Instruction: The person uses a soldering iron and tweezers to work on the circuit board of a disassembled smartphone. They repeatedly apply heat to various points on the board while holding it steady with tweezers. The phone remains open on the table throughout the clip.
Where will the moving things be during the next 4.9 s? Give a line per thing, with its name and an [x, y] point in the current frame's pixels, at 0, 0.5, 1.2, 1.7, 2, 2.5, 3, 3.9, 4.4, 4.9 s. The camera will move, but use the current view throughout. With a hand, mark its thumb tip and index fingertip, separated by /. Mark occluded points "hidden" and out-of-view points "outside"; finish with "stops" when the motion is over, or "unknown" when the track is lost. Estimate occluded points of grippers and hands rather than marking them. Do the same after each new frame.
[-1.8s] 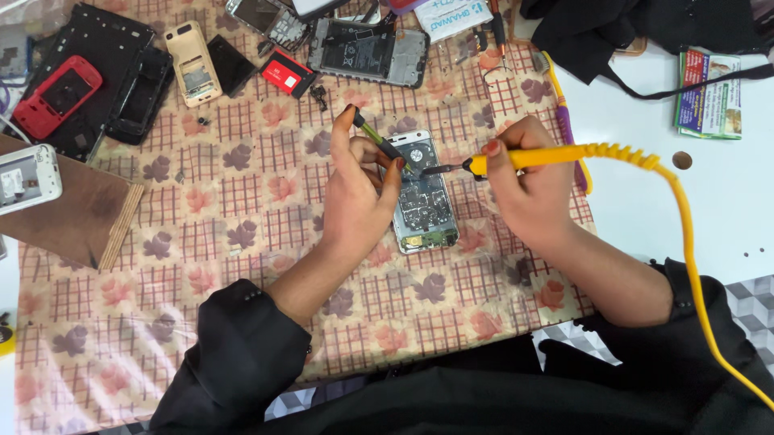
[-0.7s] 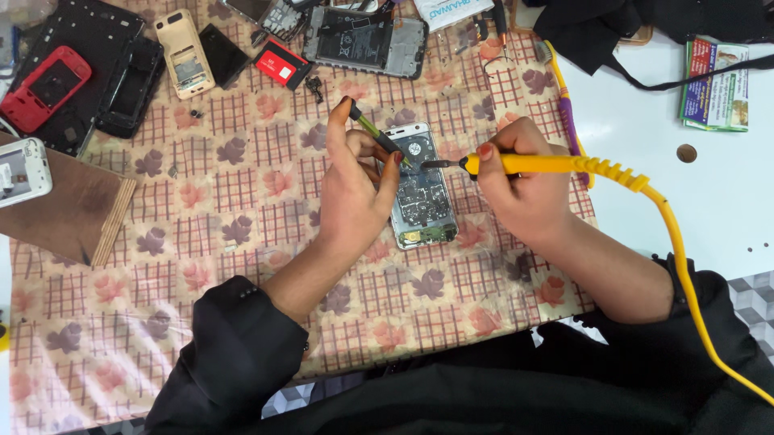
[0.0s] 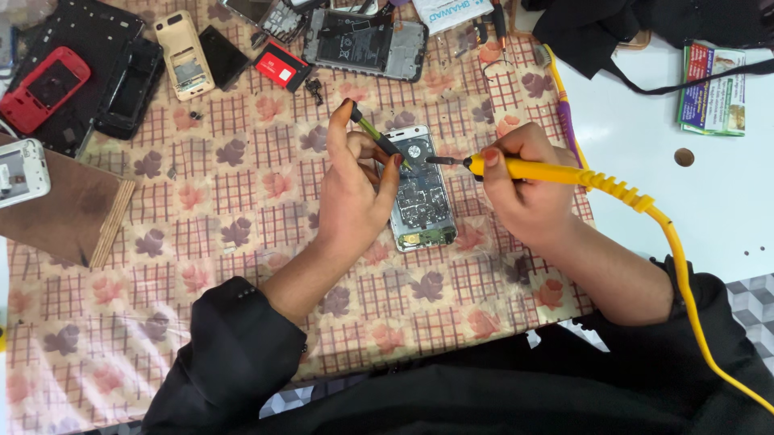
yellow soldering iron: [536, 172] [531, 175] [511, 207] [516, 189] [523, 188] [514, 206] [507, 217] [524, 193] [519, 196] [528, 191]
right hand: [490, 149]/[501, 156] [477, 154]/[494, 160] [463, 179]/[477, 184] [465, 170]/[480, 170] [471, 169]/[486, 170] [464, 179]/[479, 184] [461, 186]/[477, 190] [471, 166]/[488, 171] [465, 172]/[484, 176] [475, 165]/[490, 172]

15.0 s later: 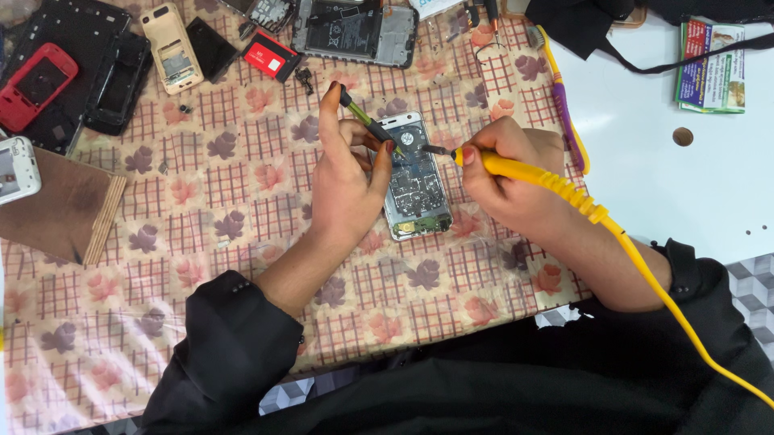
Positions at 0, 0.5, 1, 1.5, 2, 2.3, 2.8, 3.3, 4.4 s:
green and black tweezers tool: [373, 124] [372, 125] [372, 125] [372, 125] [372, 125] [372, 124] [344, 111] [339, 109] [355, 116]
left hand: [386, 148]/[327, 86] [386, 148]/[327, 86] [386, 147]/[327, 87] [385, 148]/[328, 86] [386, 147]/[329, 87] [387, 148]/[330, 87] [362, 132]/[293, 72] [356, 132]/[289, 69] [370, 139]/[312, 77]

